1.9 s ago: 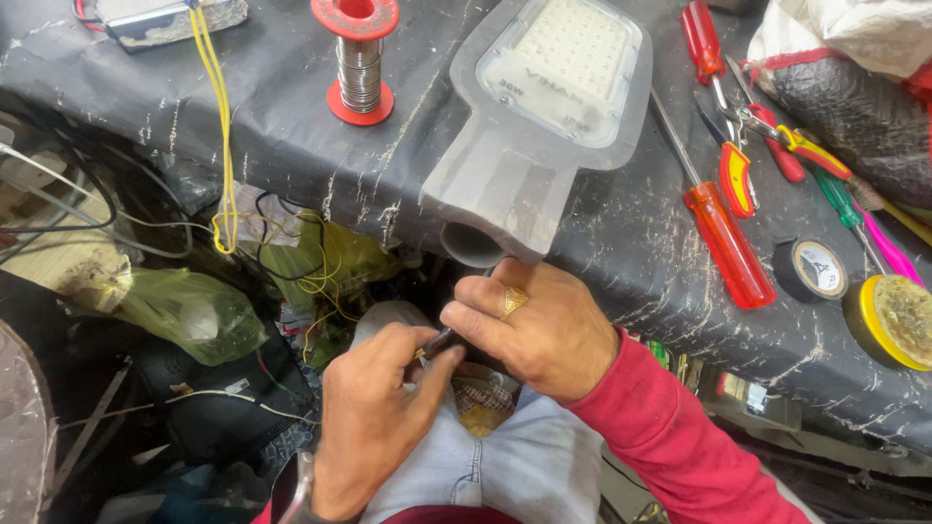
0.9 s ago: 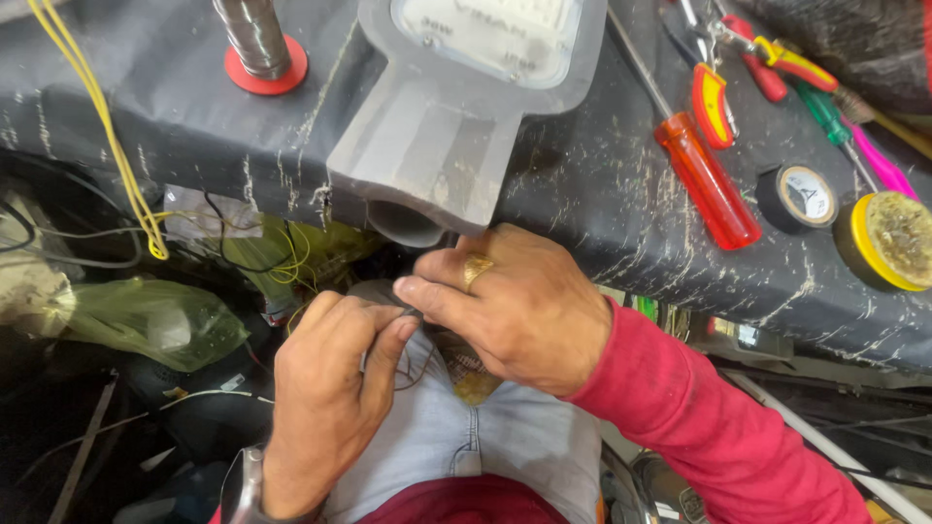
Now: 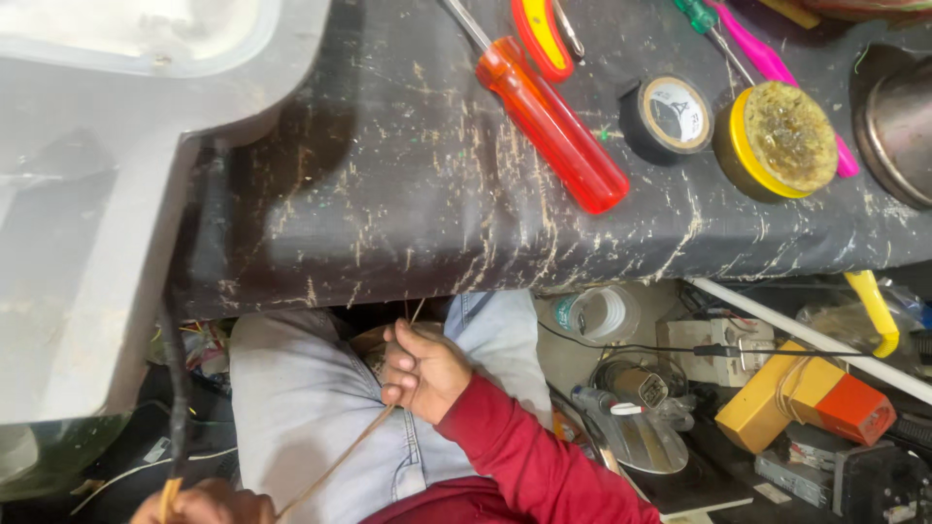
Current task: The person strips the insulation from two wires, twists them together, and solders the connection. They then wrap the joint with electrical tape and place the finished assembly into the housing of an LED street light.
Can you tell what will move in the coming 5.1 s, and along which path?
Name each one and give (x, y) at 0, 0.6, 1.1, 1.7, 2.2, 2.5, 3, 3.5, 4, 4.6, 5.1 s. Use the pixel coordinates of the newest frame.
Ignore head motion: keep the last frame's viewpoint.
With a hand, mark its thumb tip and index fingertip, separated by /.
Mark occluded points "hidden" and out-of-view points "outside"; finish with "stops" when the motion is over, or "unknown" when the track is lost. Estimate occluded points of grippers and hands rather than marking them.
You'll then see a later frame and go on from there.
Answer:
grey LED street light: (109, 116) (109, 116) (109, 116) (109, 116) (109, 116) (109, 116) (109, 116) (109, 116) outside outside outside
orange twin wire with black sleeve: (342, 458) (363, 454) (316, 433) (136, 431) (139, 398) (156, 419) (140, 416) outside (275, 410) (388, 373) outside
right hand: (403, 319)/(396, 335) (479, 373)/(456, 375) (515, 359)/(495, 362) (409, 377)/(411, 367) (414, 361)/(405, 339) (390, 371)/(383, 351) (396, 375)/(341, 380) (227, 417)/(154, 311) unknown

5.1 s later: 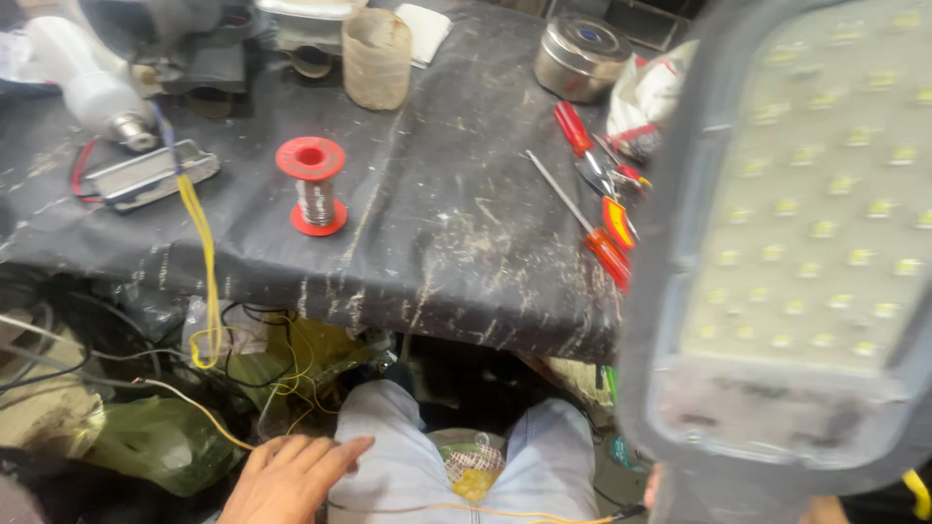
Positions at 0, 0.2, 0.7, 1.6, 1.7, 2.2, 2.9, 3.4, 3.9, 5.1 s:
grey LED street light: (794, 306) (455, 326) (458, 498) (394, 458) (387, 431) (404, 485) (369, 476) (372, 444) (417, 513) (414, 486)
orange twin wire with black sleeve: (481, 509) hidden hidden (533, 483) (528, 481) (495, 486) (486, 459) (450, 423) (492, 441) (487, 436)
left hand: (332, 494)/(357, 426) (306, 491)/(315, 425) (496, 509)/(544, 449) (371, 483)/(355, 456) (366, 474)/(350, 454) (347, 509)/(362, 467) (373, 490)/(391, 452) (367, 448)/(354, 436) (433, 476)/(404, 469) (475, 445)/(468, 419)
right hand: (622, 485)/(554, 402) outside/(535, 448) outside/(552, 487) (540, 508)/(532, 501) outside/(542, 488) (472, 434)/(460, 439) (517, 440)/(494, 430) (501, 485)/(480, 441) (531, 485)/(515, 455) (491, 477)/(484, 484)

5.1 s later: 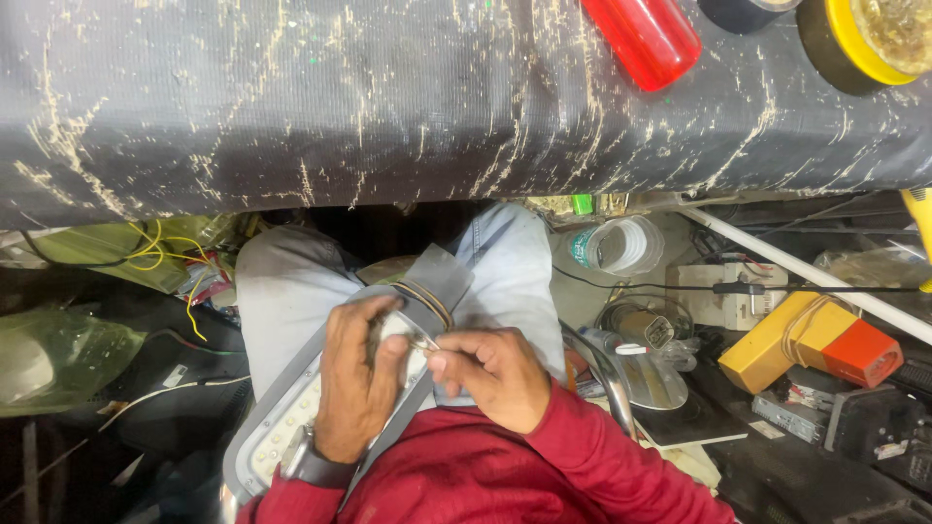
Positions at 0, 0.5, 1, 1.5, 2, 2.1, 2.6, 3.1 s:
grey LED street light: (342, 381) (347, 371) (336, 371) (336, 374) (342, 370) (338, 374) (333, 365) (343, 366)
orange twin wire with black sleeve: (427, 309) (461, 328) (455, 329) (453, 328) (465, 334) (457, 334) (446, 330) (454, 342)
left hand: (405, 332)/(392, 300) (438, 311)/(447, 293) (435, 326)/(431, 295) (441, 344)/(438, 318) (425, 329)/(417, 319) (417, 329)/(409, 321) (418, 318)/(423, 285) (429, 338)/(454, 309)
right hand: (436, 360)/(430, 363) (482, 307)/(479, 296) (465, 316)/(458, 320) (468, 310)/(462, 291) (474, 308)/(484, 281) (462, 328)/(467, 301) (425, 396)/(410, 385) (476, 373)/(469, 353)

